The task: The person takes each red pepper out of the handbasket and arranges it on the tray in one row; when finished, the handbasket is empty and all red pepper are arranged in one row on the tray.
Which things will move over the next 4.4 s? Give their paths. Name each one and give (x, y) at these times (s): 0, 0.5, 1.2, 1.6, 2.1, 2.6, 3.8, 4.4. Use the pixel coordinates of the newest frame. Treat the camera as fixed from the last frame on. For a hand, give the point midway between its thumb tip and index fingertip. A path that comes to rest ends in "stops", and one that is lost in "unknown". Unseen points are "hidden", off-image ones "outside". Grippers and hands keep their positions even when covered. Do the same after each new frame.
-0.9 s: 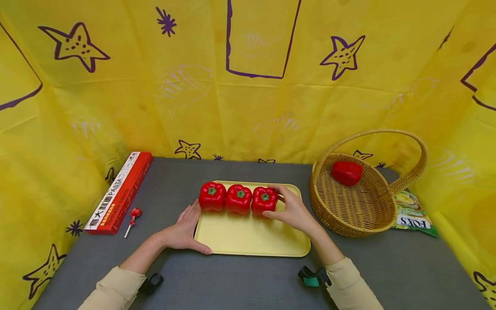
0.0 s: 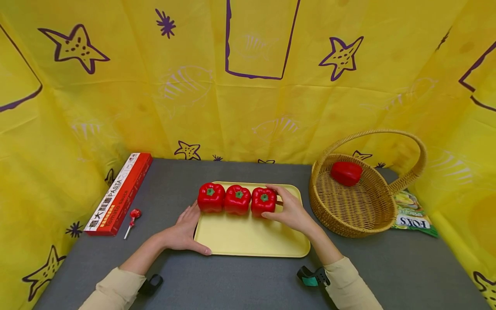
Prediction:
right hand: (261, 201) (267, 198) (290, 192) (306, 190) (321, 186) (333, 178) (352, 168) (355, 174)

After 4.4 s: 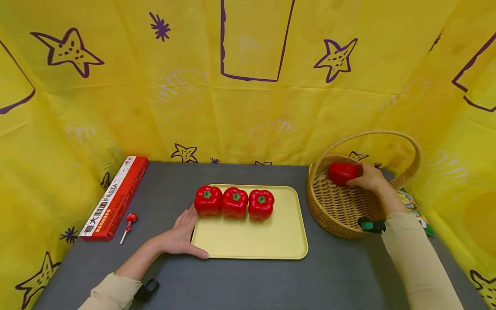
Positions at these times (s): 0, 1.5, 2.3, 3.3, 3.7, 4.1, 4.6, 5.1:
red bell pepper: (343, 174) (344, 175) (341, 180) (336, 186) (333, 188) (324, 190) (306, 197) (295, 204)
right hand: (352, 174) (349, 171) (344, 176) (341, 184) (338, 185) (328, 188) (308, 196) (291, 203)

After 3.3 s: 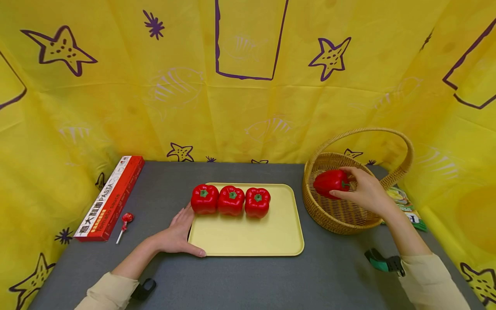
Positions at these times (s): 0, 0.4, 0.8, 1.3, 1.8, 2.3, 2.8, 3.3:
red bell pepper: (331, 183) (328, 186) (319, 187) (302, 195) (291, 201) (286, 202) stops
right hand: (335, 181) (333, 183) (323, 185) (303, 194) (287, 201) (280, 202) stops

